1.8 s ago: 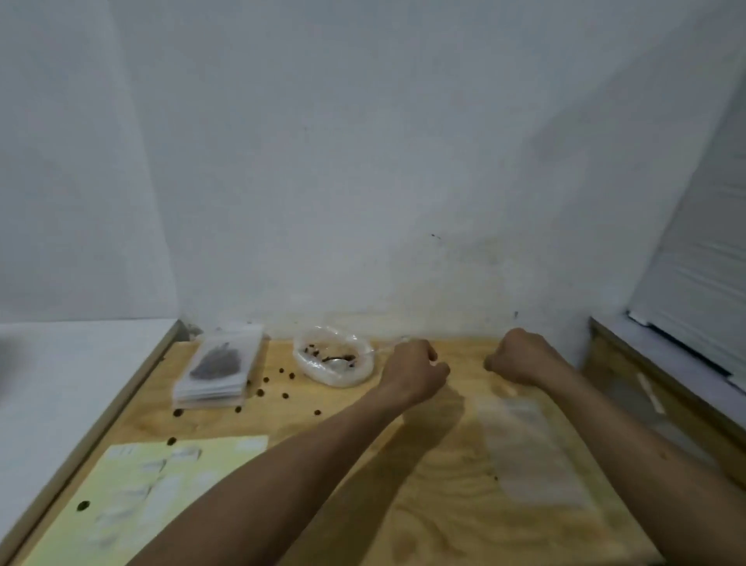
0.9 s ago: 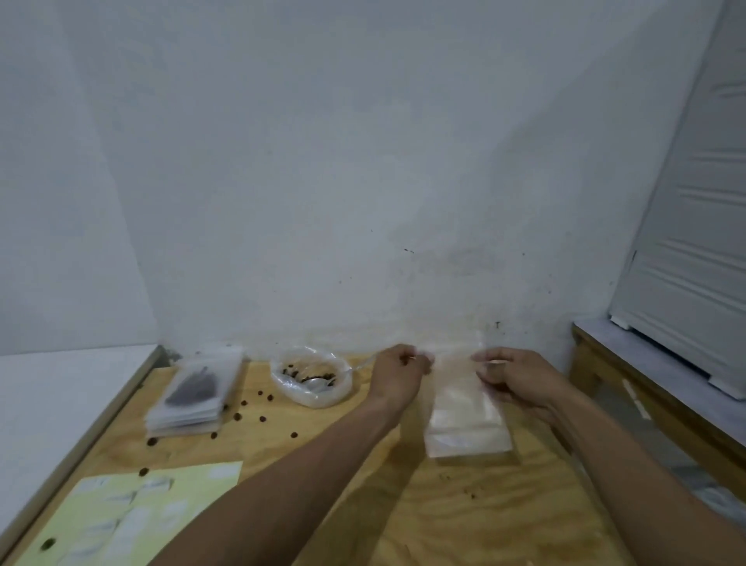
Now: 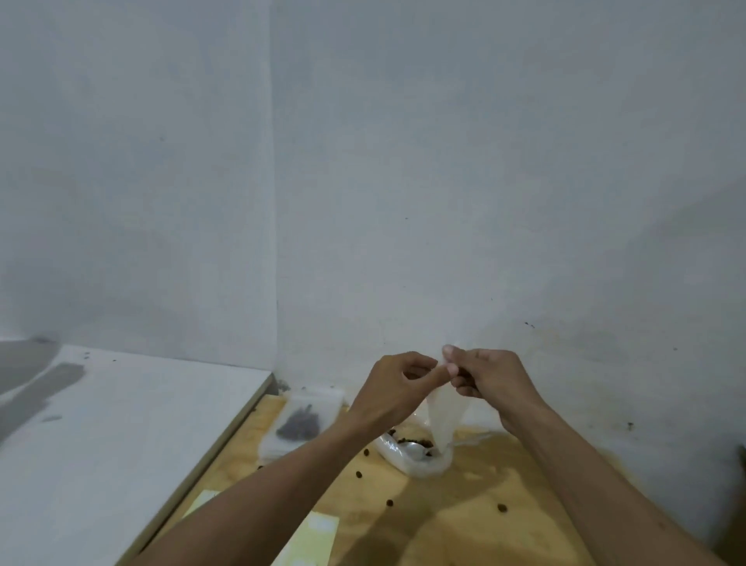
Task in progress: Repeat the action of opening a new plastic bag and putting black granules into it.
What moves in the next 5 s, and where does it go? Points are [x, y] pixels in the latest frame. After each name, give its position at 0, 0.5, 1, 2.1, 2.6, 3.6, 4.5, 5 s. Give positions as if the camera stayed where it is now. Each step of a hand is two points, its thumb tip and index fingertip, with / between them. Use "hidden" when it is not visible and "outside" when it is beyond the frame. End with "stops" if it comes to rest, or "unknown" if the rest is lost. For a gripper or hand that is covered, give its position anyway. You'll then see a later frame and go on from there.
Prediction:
clear plastic zip bag: [445, 408] [453, 413] [453, 396] [393, 405] [369, 436] [370, 422] [392, 412] [381, 428]
metal spoon: [449, 445] [449, 445] [449, 445] [449, 445] [436, 437] [421, 415] [454, 428] [447, 444]
left hand: [456, 365]/[446, 370] [413, 372]/[418, 392] [443, 381]/[426, 339] [422, 419]/[400, 366] [412, 414]/[378, 424] [407, 393]/[371, 407] [427, 386]/[389, 396] [421, 409]/[403, 409]
right hand: [445, 346]/[448, 368] [433, 363]/[440, 385] [451, 374]/[445, 370] [426, 378]/[425, 385] [459, 433]/[471, 442] [430, 413]/[420, 407] [477, 425]/[479, 449] [474, 448]/[468, 457]

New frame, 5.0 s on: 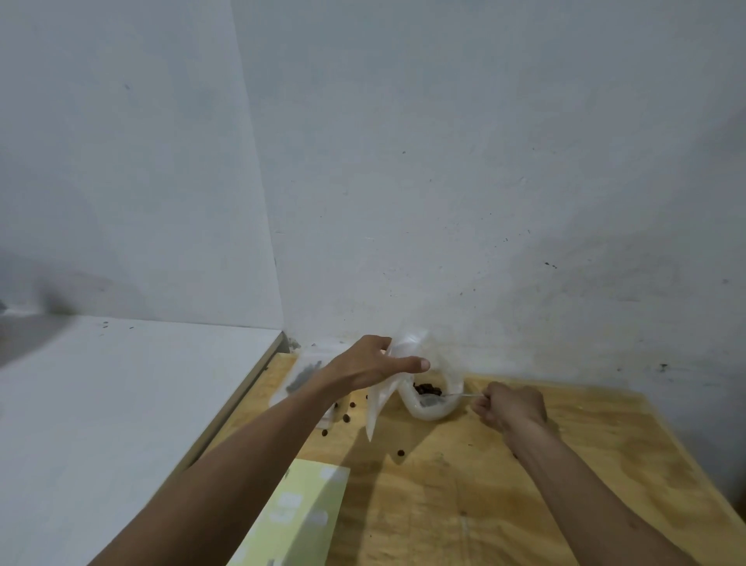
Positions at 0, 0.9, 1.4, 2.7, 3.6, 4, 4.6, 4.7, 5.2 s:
clear plastic zip bag: [387, 383] [372, 388] [374, 390] [367, 397] [372, 396] [372, 401] [395, 388] [390, 389] [371, 398]
metal spoon: [459, 396] [459, 334] [451, 320] [460, 382] [441, 320] [458, 380] [462, 396] [458, 395] [467, 372]
left hand: [429, 362]/[412, 363] [413, 383]/[387, 351] [420, 382]/[392, 355] [413, 378]/[392, 373] [419, 388]/[395, 358] [423, 384]/[402, 370] [441, 371]/[411, 360] [437, 374]/[407, 366] [415, 372]/[383, 369]
right hand: [489, 398]/[483, 407] [496, 332]/[494, 337] [483, 301]/[469, 311] [490, 384]/[485, 388] [468, 298]/[457, 314] [479, 360]/[473, 376] [497, 392]/[485, 405] [495, 396]/[483, 405] [507, 373]/[499, 377]

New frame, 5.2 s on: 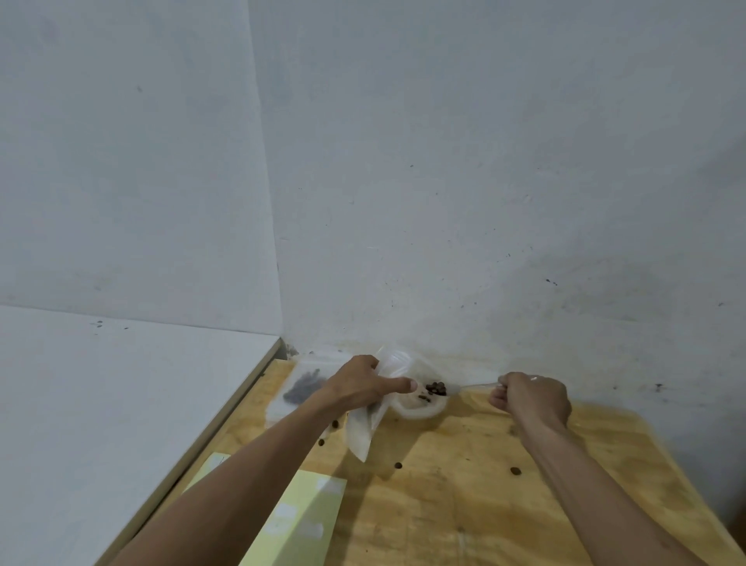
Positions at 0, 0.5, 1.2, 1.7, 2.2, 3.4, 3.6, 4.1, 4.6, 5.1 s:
clear plastic zip bag: [371, 408] [367, 415] [363, 410] [389, 392] [371, 395] [371, 411] [374, 408] [374, 395] [394, 396] [471, 421]
metal spoon: [469, 386] [456, 350] [438, 358] [456, 388] [452, 389] [468, 354] [456, 342] [459, 313] [506, 394] [547, 464]
left hand: [415, 384]/[384, 380] [414, 406]/[387, 372] [410, 378]/[375, 363] [434, 364]/[404, 379] [411, 365]/[382, 377] [415, 390]/[385, 363] [421, 390]/[395, 367] [412, 357]/[373, 372] [429, 355]/[386, 373] [515, 382]/[460, 390]
right hand: [507, 388]/[499, 392] [497, 340]/[491, 348] [456, 344]/[447, 356] [484, 377]/[477, 397] [480, 393]/[474, 396] [511, 354]/[504, 356] [494, 330]/[488, 336] [484, 295]/[473, 306] [514, 410]/[507, 395] [568, 528]/[552, 486]

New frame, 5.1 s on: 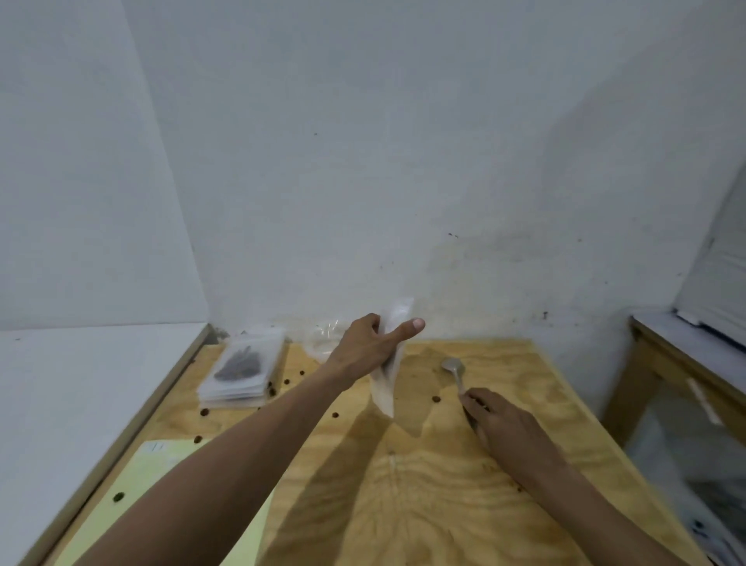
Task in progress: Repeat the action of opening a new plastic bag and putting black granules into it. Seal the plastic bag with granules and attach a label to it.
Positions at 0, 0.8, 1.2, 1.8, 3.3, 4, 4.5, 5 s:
clear plastic zip bag: [390, 359] [379, 347] [351, 333] [315, 345] [142, 394] [181, 379] [247, 354] [303, 337]
small white label: hidden hidden hidden hidden [187, 454] [183, 357] [252, 317] [298, 305]
left hand: [422, 319]/[380, 336] [417, 338]/[375, 293] [345, 284]/[347, 293] [317, 287]/[320, 298] [116, 338]/[125, 346] [171, 321]/[185, 331] [257, 306]/[258, 312] [305, 309]/[301, 298]
right hand: [479, 435]/[465, 404] [416, 314]/[414, 316] [374, 288]/[378, 287] [331, 289]/[335, 295] [210, 449]/[229, 451] [214, 350]/[231, 358] [268, 312]/[298, 326] [313, 298]/[345, 285]

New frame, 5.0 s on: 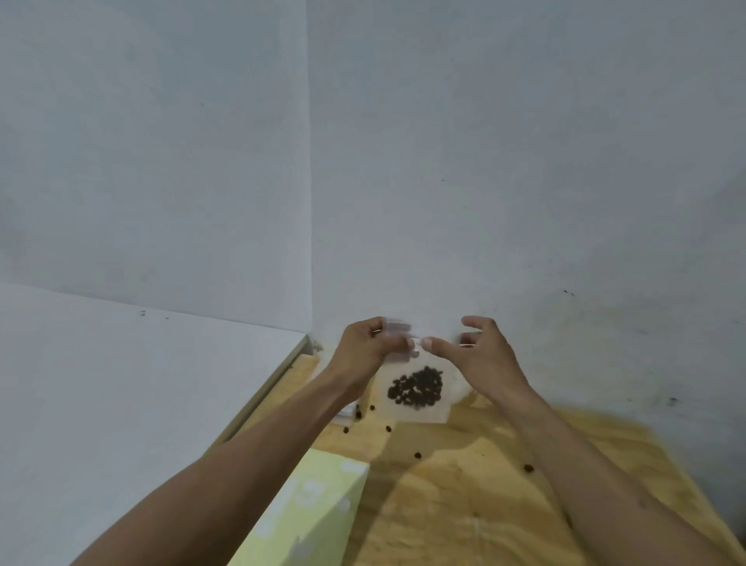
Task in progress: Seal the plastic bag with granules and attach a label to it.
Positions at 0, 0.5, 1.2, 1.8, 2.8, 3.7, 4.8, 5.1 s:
clear plastic zip bag: [418, 376] [522, 395] [656, 467] [645, 472] [638, 465] stops
clear zip bag of black granules: [334, 378] [334, 378] [334, 378] [334, 378] [334, 378] [354, 388] [294, 354] [271, 362]
small white label: [417, 343] [524, 363] [644, 430] [630, 443] [625, 447] [620, 443] stops
left hand: [413, 345]/[409, 333] [511, 364]/[504, 353] [632, 453]/[613, 440] [624, 460]/[603, 451] [620, 467]/[603, 451] [359, 346]/[352, 346] [275, 320]/[279, 314] [250, 318]/[255, 317]
right hand: [424, 337]/[453, 327] [535, 357]/[533, 374] [665, 449]/[682, 443] [655, 463]/[668, 467] [639, 474]/[638, 439] [423, 368]/[417, 379] [326, 376]/[328, 384] [288, 448]/[307, 441]

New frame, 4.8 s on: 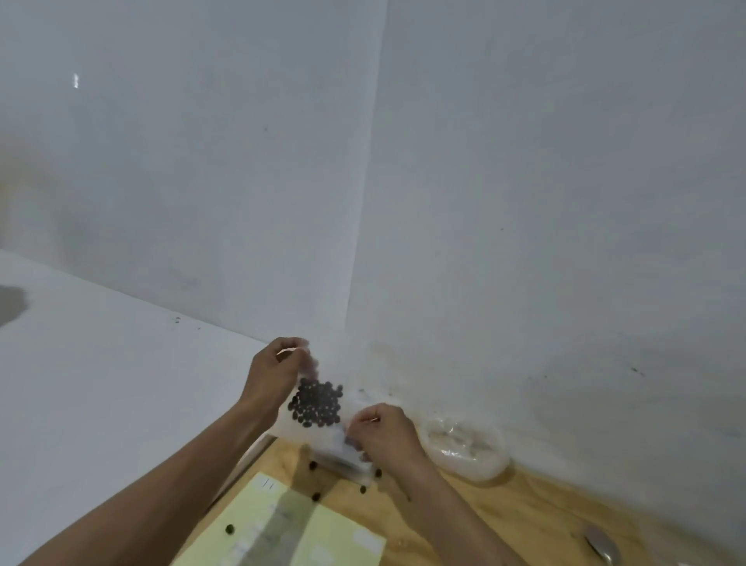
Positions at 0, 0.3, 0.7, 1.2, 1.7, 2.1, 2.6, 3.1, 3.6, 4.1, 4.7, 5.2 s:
clear zip bag of black granules: [318, 392] [291, 401] [283, 416] [284, 423] [281, 425] [276, 433] [324, 443] [404, 446] [510, 484] [670, 555] outside outside
small white label: hidden hidden hidden hidden [280, 508] [276, 504] [339, 398] [410, 403] [510, 440] [657, 495] outside hidden
left hand: [305, 354]/[309, 348] [279, 350]/[285, 349] [278, 354]/[282, 361] [281, 362]/[284, 369] [277, 365]/[280, 372] [274, 373]/[277, 378] [318, 382]/[321, 388] [413, 407]/[402, 390] [499, 441]/[495, 425] [646, 496]/[631, 482] outside [660, 527]/[618, 492]
right hand: [350, 425]/[351, 434] [299, 503]/[320, 496] [288, 510]/[307, 485] [303, 502]/[308, 491] [291, 503]/[303, 502] [289, 505]/[293, 512] [348, 407]/[347, 398] [409, 402]/[420, 401] [518, 444]/[521, 460] [703, 550]/[691, 536] outside [708, 540]/[720, 537]

